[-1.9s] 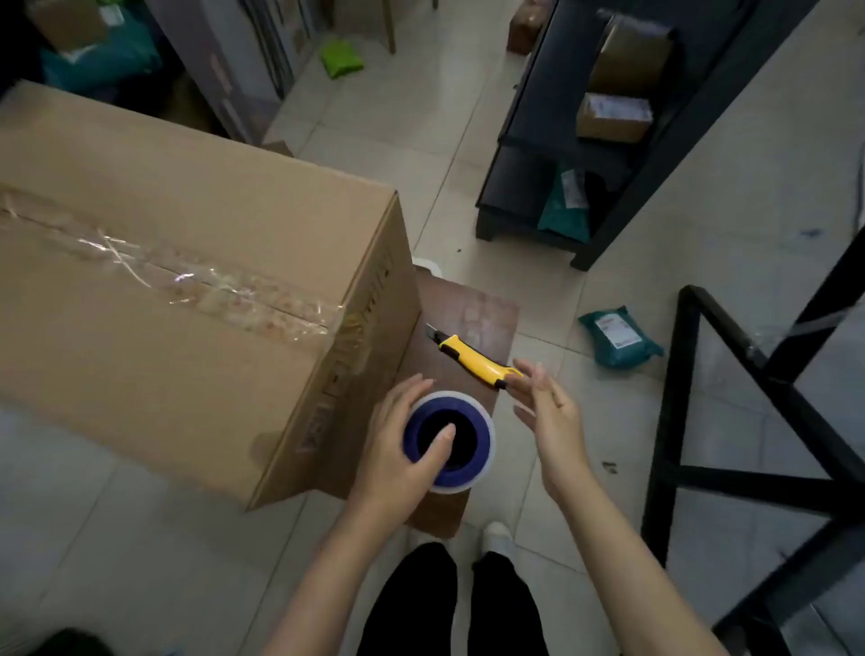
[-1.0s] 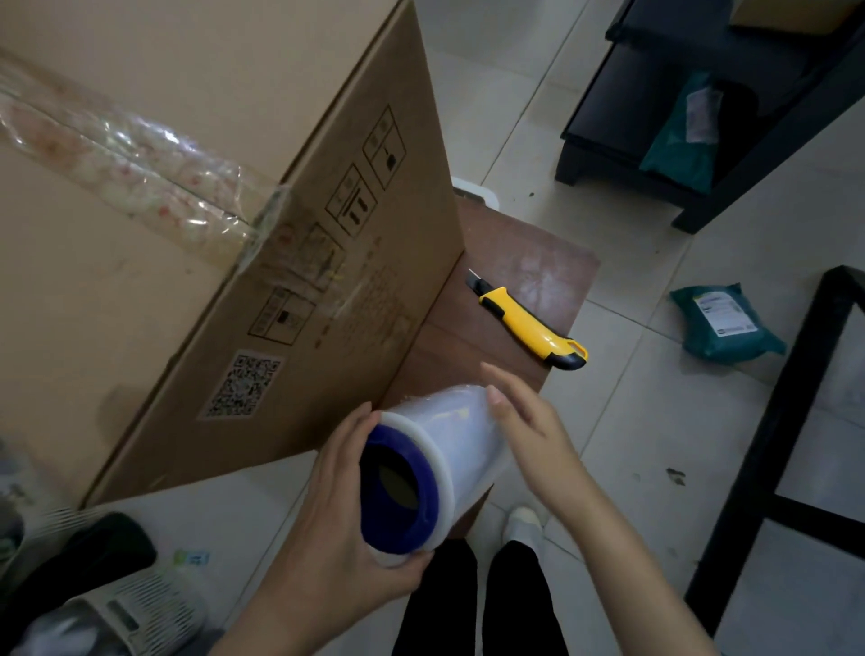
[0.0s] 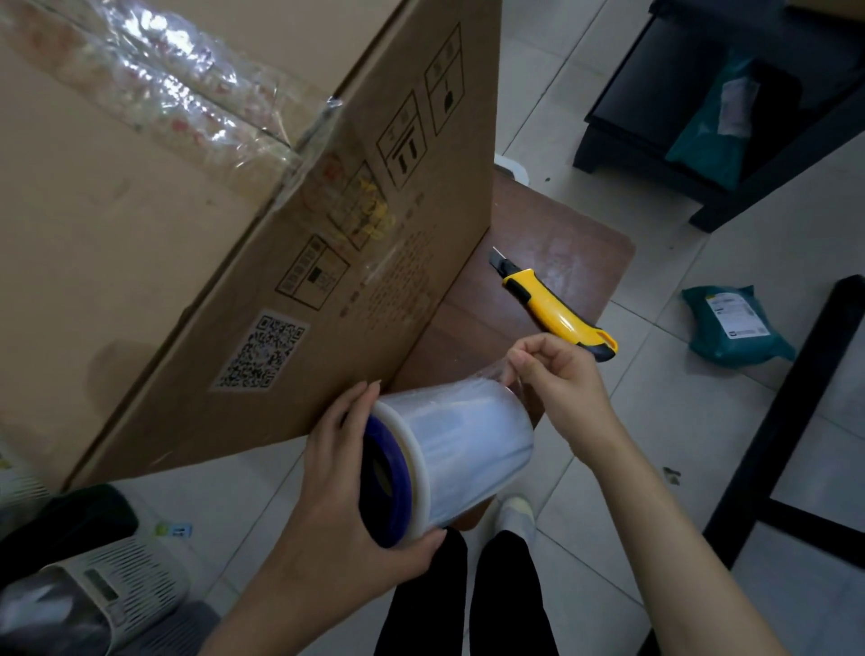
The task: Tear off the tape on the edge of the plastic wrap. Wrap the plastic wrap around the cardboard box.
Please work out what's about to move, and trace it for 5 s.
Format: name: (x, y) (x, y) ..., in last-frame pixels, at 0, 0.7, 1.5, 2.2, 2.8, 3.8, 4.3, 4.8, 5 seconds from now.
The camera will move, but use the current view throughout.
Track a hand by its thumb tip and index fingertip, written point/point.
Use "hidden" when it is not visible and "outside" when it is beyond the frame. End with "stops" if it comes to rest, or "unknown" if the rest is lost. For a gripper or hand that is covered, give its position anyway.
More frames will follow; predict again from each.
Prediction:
roll of clear plastic wrap with blue core: (446, 457) (483, 440) (441, 438) (440, 451) (396, 475) (381, 498) (361, 496) stops
left hand: (450, 548)/(392, 381) (536, 493)/(444, 361) (502, 510)/(404, 380) (437, 504)/(473, 337) (454, 530)/(376, 385) (405, 609)/(356, 442) (406, 593)/(326, 436) stops
right hand: (512, 350)/(508, 361) (538, 391)/(541, 349) (566, 323)/(565, 328) (540, 302)/(535, 301) (506, 265)/(500, 274) (448, 266)/(461, 255) unknown

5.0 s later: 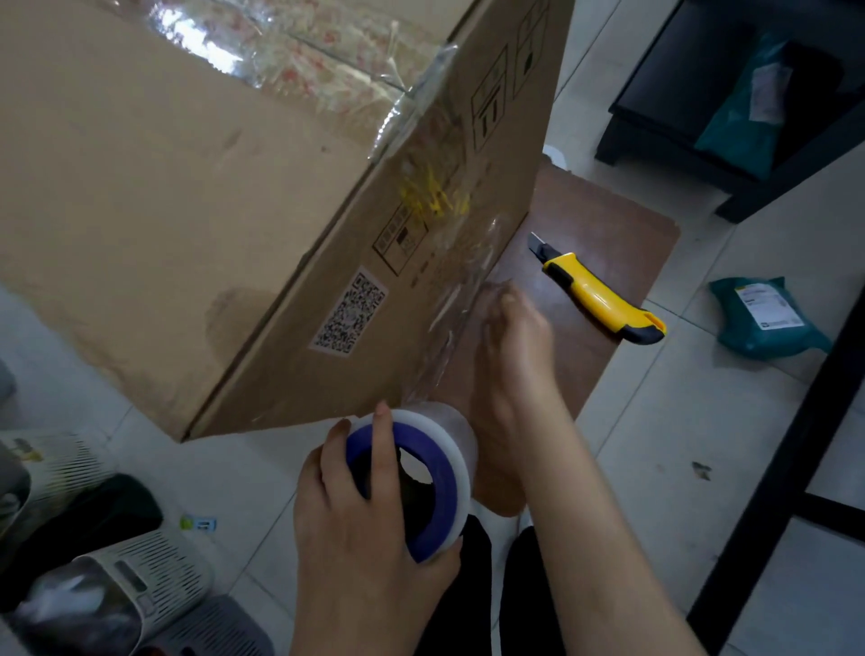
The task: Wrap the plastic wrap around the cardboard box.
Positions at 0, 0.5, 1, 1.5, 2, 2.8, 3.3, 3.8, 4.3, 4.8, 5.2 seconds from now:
roll of clear plastic wrap with blue core: (414, 477) (415, 476) (416, 477) (413, 479) (398, 485) (390, 472) (299, 492) (240, 410) (202, 423) (96, 437) (44, 404)
left hand: (461, 569)/(379, 415) (459, 564)/(375, 416) (460, 574)/(376, 420) (465, 576)/(377, 421) (433, 576)/(426, 502) (402, 584)/(405, 513) (266, 507)/(278, 428) (167, 410)/(235, 359) (156, 369)/(181, 351) (92, 369)/(108, 358) (17, 347)/(107, 320)
right hand: (492, 288)/(487, 275) (467, 249)/(473, 265) (509, 259)/(464, 266) (526, 282)/(473, 273) (525, 463)/(499, 464) (477, 524)/(448, 499) (400, 549)/(380, 513) (304, 487)/(310, 463) (243, 497)/(269, 471) (74, 525)/(190, 491) outside/(111, 474)

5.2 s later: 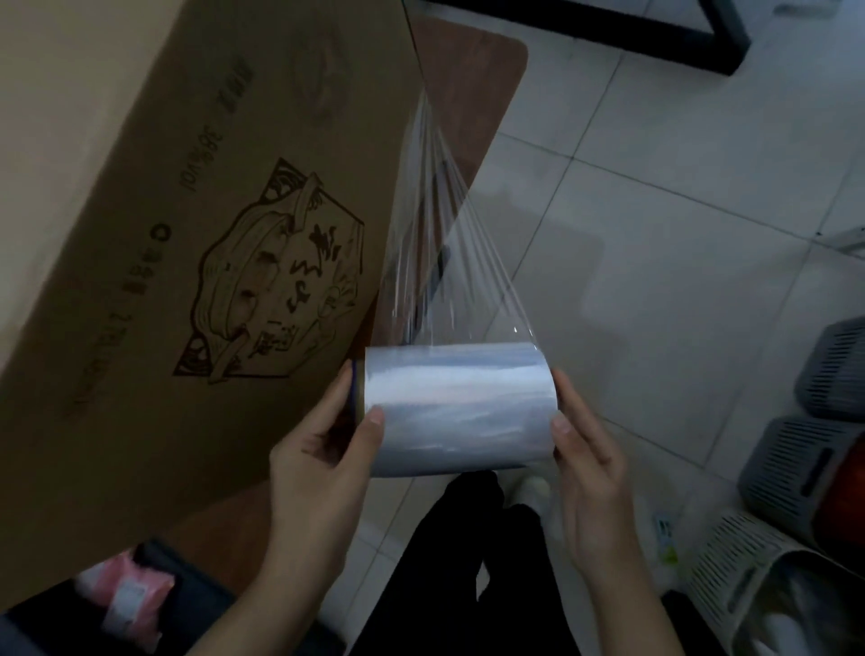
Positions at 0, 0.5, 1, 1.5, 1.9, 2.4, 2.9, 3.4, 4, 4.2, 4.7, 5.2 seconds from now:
roll of clear plastic wrap with blue core: (457, 408) (397, 520) (300, 627) (160, 636) (96, 603) (59, 565) outside outside outside outside outside outside
left hand: (382, 413)/(359, 360) (326, 537)/(299, 449) outside/(225, 553) outside/(98, 564) (40, 590)/(67, 515) (8, 542)/(53, 479) outside/(12, 441) outside outside outside outside outside/(1, 282)
right hand: (548, 426)/(542, 372) (477, 594)/(498, 473) outside/(404, 583) outside/(276, 601) outside/(218, 597) (61, 638)/(170, 579) outside/(100, 545) outside/(5, 501) outside outside/(8, 317) outside/(26, 324) outside/(30, 338)

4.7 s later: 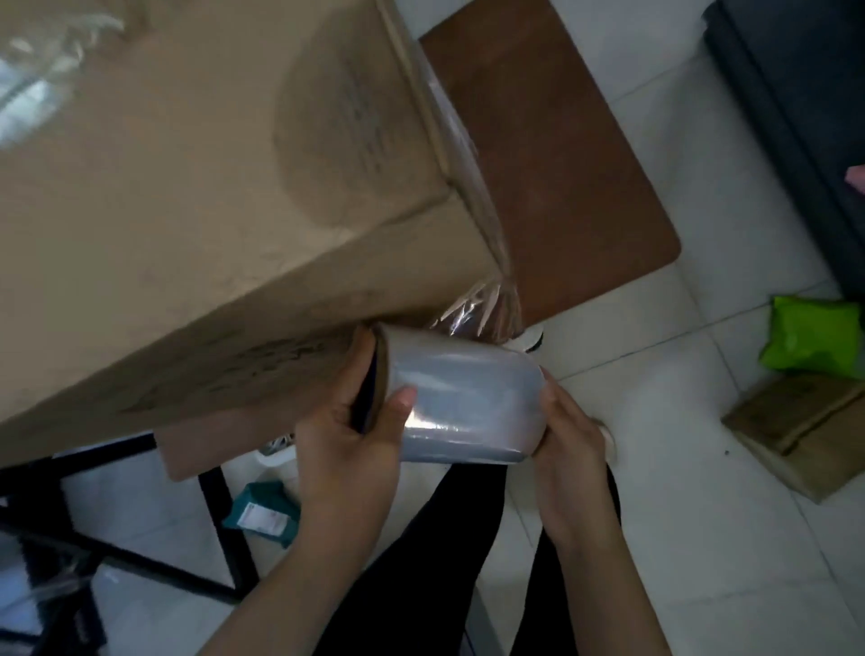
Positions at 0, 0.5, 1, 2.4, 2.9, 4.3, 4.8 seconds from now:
roll of clear plastic wrap with blue core: (456, 396) (438, 363) (370, 451) (137, 544) (99, 501) (21, 362) outside
left hand: (406, 386)/(372, 324) (386, 352)/(357, 284) (308, 434)/(297, 368) (73, 551)/(105, 472) (37, 501)/(78, 435) outside/(18, 313) outside
right hand: (541, 387)/(517, 359) (532, 368)/(522, 339) (449, 492)/(461, 440) (201, 580)/(220, 553) (144, 541)/(196, 500) (63, 408)/(86, 400) (7, 339)/(63, 333)

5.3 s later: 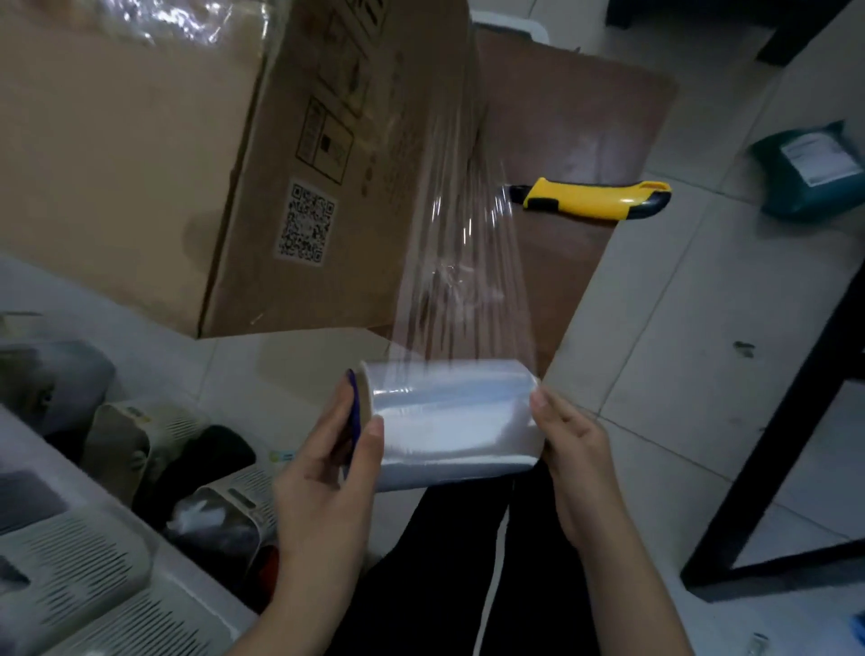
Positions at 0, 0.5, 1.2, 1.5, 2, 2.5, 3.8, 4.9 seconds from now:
roll of clear plastic wrap with blue core: (450, 422) (363, 420) (305, 370) (294, 376) (279, 382) (189, 377) (15, 292) outside
left hand: (374, 416)/(354, 377) (299, 403)/(294, 364) (231, 325)/(249, 317) (235, 337)/(252, 309) (204, 334)/(242, 306) (129, 332)/(161, 314) outside outside
right hand: (528, 395)/(512, 375) (438, 405)/(438, 387) (380, 383)/(371, 366) (378, 398)/(360, 377) (345, 432)/(354, 395) (252, 422)/(275, 393) (32, 354)/(112, 337) outside/(68, 221)

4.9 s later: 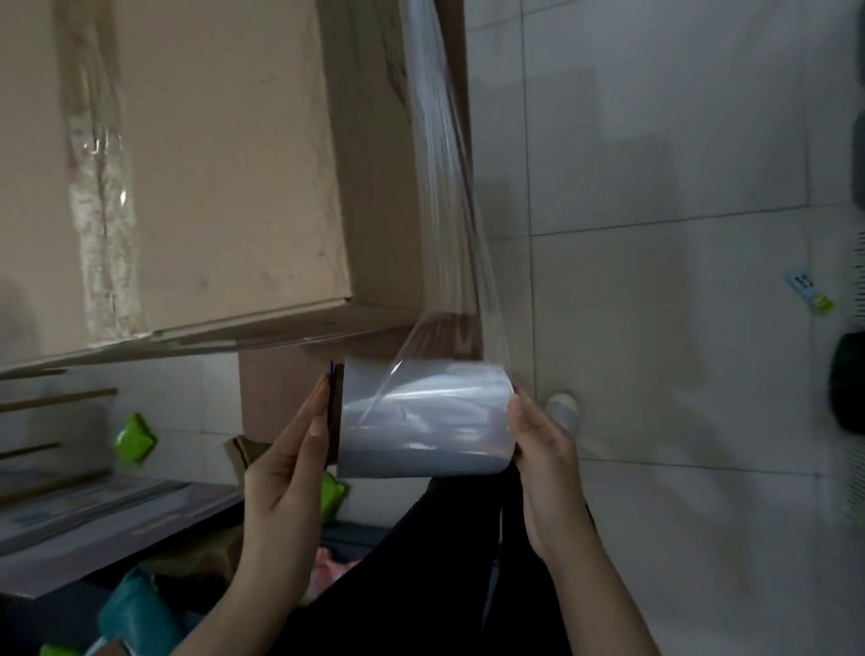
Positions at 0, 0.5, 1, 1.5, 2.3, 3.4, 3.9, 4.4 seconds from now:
roll of clear plastic wrap with blue core: (424, 418) (364, 427) (323, 442) (228, 453) (145, 396) (101, 274) (120, 209) (101, 139)
left hand: (327, 413)/(332, 379) (273, 414)/(287, 376) (235, 421)/(260, 382) (135, 430)/(180, 387) (62, 353)/(105, 333) (67, 209)/(106, 210) (93, 149)/(108, 163) (53, 74)/(118, 93)
right hand: (509, 385)/(494, 372) (448, 420)/(445, 395) (415, 455)/(406, 426) (306, 476)/(323, 443) (216, 438)/(232, 414) (123, 337)/(186, 317) (151, 266)/(178, 260) (130, 204)/(152, 201)

